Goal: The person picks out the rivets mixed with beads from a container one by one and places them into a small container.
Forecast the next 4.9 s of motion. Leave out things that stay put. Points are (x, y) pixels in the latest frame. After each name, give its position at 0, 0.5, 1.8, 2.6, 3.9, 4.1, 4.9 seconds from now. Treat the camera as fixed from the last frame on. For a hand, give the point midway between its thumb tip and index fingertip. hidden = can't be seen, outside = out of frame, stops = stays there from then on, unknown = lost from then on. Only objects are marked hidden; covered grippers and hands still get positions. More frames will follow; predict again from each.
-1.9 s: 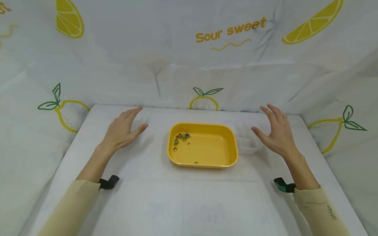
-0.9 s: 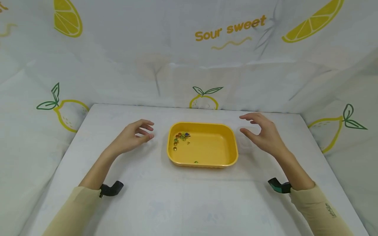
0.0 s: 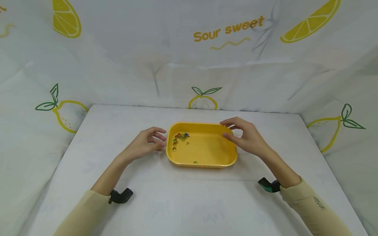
right hand: (227, 131) (217, 135) (203, 135) (197, 136) (191, 143) (190, 144) (189, 149)

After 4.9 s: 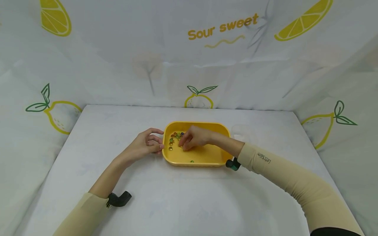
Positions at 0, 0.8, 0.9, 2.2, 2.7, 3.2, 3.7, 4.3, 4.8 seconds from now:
small metal rivet: (180, 147) (184, 151) (185, 151) (185, 154) (186, 152) (189, 146) (197, 139) (204, 135) (213, 134)
right hand: (185, 148) (190, 152) (190, 152) (190, 155) (190, 151) (194, 146) (202, 139) (210, 136) (219, 134)

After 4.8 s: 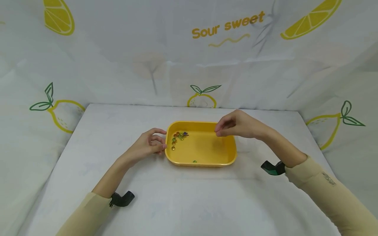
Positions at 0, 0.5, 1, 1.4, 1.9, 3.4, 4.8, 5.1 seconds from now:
small metal rivet: (216, 134) (231, 127) (241, 128) (244, 131) (242, 135) hidden hidden hidden
right hand: (223, 135) (238, 128) (248, 128) (250, 131) (249, 135) (243, 129) (213, 127) (208, 129)

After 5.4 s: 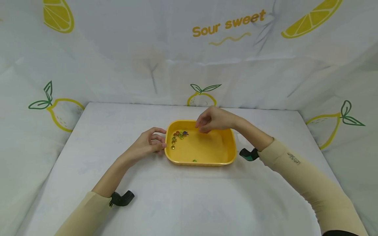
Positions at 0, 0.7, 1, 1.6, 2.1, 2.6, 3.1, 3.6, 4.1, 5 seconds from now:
small metal rivet: (174, 138) (174, 138) (174, 138) (174, 138) (174, 138) (174, 140) (175, 141) (176, 143) stops
right hand: (203, 130) (195, 131) (189, 133) (183, 135) (181, 139) (181, 143) (181, 143) (180, 144) (182, 145) (183, 145)

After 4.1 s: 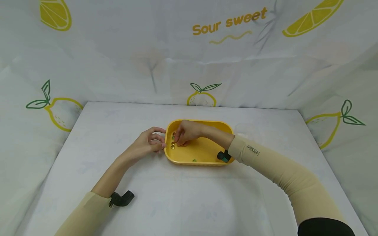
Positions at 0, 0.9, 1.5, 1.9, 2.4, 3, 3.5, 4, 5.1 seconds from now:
small metal rivet: (177, 143) (178, 144) (180, 145) (181, 143) (183, 138) (188, 132) (198, 126) (210, 123) (242, 126)
right hand: (181, 144) (183, 145) (184, 145) (185, 142) (188, 138) (194, 132) (204, 127) (215, 124) (250, 126)

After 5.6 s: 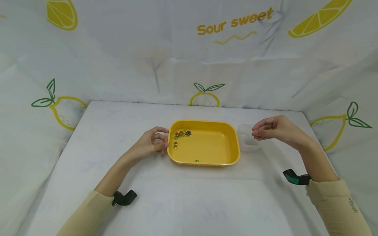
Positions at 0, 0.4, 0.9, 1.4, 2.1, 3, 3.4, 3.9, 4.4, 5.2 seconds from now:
right hand: (260, 132) (260, 134) (259, 134) (258, 136) (257, 135) (255, 129) (250, 124) (238, 123) (224, 126) (215, 126)

